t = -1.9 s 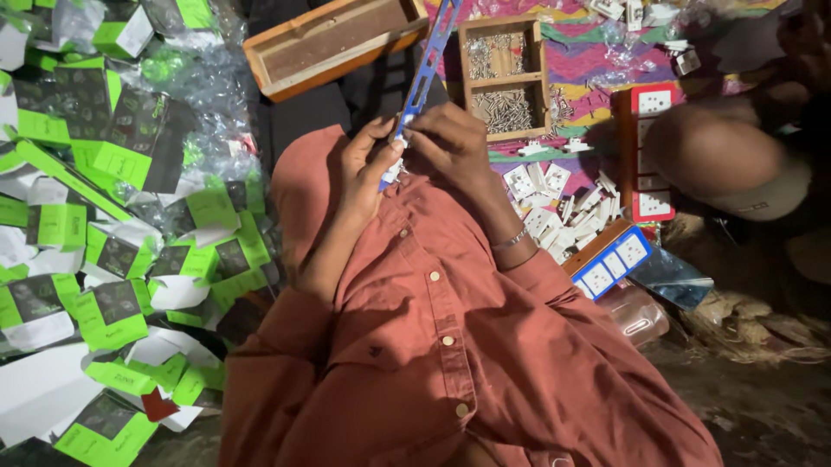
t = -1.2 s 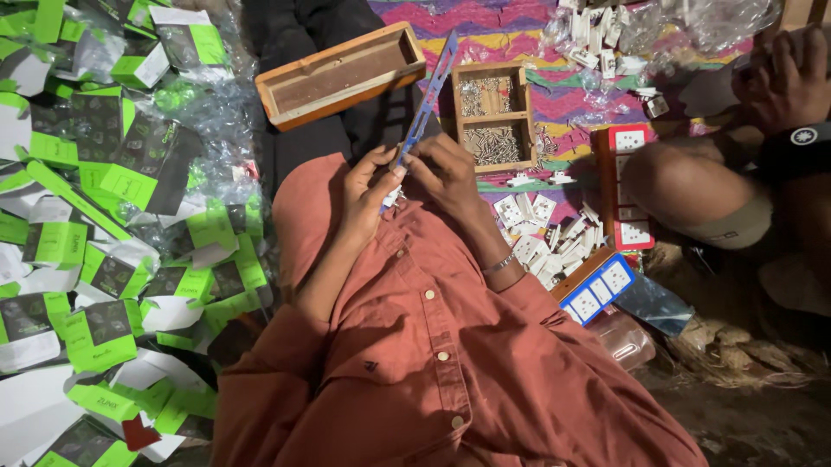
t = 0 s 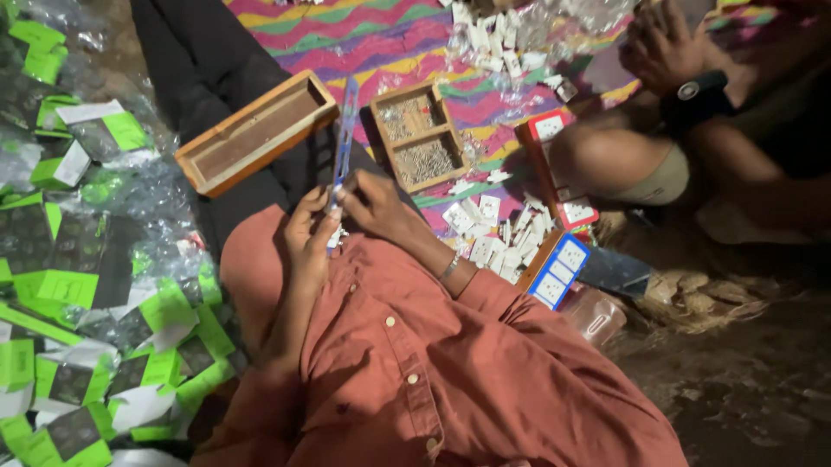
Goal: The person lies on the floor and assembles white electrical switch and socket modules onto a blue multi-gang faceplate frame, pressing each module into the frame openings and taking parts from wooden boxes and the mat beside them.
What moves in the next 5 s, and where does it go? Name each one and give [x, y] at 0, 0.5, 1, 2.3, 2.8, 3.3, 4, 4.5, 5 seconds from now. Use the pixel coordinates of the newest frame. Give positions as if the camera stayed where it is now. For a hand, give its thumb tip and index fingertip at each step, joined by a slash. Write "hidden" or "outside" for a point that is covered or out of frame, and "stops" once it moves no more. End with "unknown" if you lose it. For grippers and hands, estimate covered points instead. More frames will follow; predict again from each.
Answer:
blue multi-gang faceplate: [343, 158] [328, 160] [329, 151] [343, 159] [330, 172] [339, 191] [344, 194] [338, 191] [332, 193]
left hand: [335, 214]/[330, 193] [327, 207]/[324, 194] [328, 198]/[323, 188] [347, 204]/[335, 184] [331, 239]/[298, 173] [342, 231]/[306, 177] [344, 217]/[317, 190] [317, 213]/[296, 198] [291, 213]/[289, 199]
right hand: [345, 188]/[359, 193] [335, 187]/[348, 190] [327, 172]/[336, 172] [342, 166]/[361, 177] [436, 154]/[442, 146] [448, 208]/[464, 188] [456, 215]/[463, 213] [477, 181]/[477, 162] [481, 178]/[468, 164]

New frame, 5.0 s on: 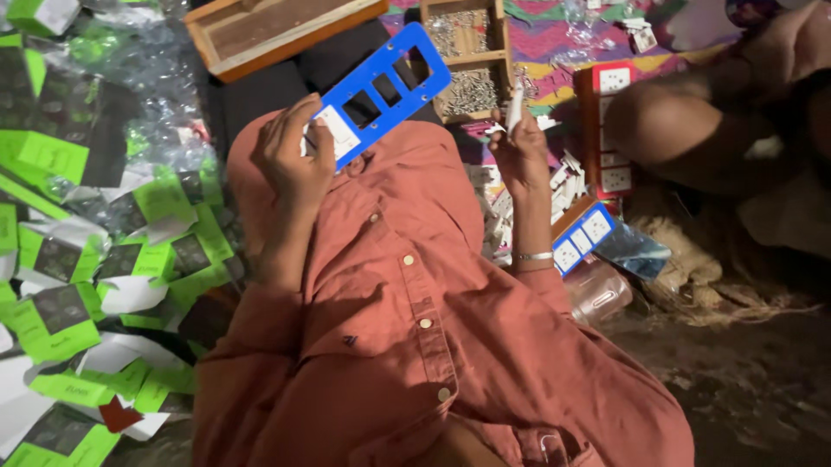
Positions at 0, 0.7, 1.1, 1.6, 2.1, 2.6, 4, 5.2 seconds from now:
white socket module: hidden [480, 181] [521, 150] [403, 110] [376, 114] [377, 110] [381, 112] [386, 113]
left hand: [315, 118]/[314, 101] [312, 119]/[313, 100] [317, 126]/[316, 107] [343, 126]/[338, 109] [359, 128]/[339, 107] [383, 145]/[356, 96] [382, 139]/[355, 104] [385, 136]/[363, 100]
right hand: [524, 121]/[512, 103] [488, 195]/[483, 169] [530, 157]/[517, 136] [409, 116]/[406, 97] [381, 111]/[385, 99] [461, 67]/[470, 73] [459, 83]/[456, 72] [388, 105]/[380, 92]

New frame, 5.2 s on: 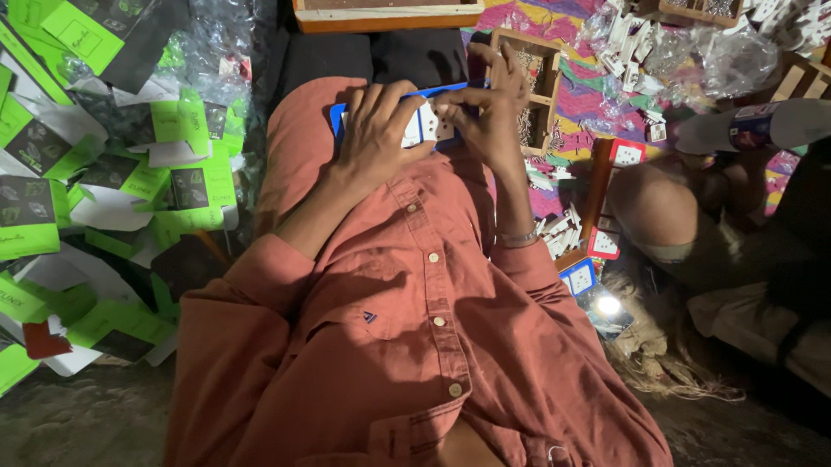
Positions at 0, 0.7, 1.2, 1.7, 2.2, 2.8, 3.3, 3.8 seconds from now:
blue multi-gang faceplate: [418, 119] [413, 121] [419, 120] [417, 121] [417, 114] [425, 111] [413, 88] [390, 79]
white socket module: [436, 121] [431, 126] [434, 119] [426, 120] [428, 115] [431, 115] [409, 90] [394, 79]
left hand: [427, 141]/[422, 101] [426, 141]/[427, 103] [432, 158]/[429, 100] [422, 155]/[424, 103] [427, 155]/[426, 98] [431, 147]/[420, 106] [418, 129]/[407, 63] [352, 70]/[383, 78]
right hand: [440, 114]/[438, 99] [437, 114]/[447, 91] [518, 59]/[519, 50] [496, 60]/[507, 56] [491, 56]/[499, 63] [492, 57]/[491, 56] [500, 52]/[506, 47] [424, 90]/[427, 79]

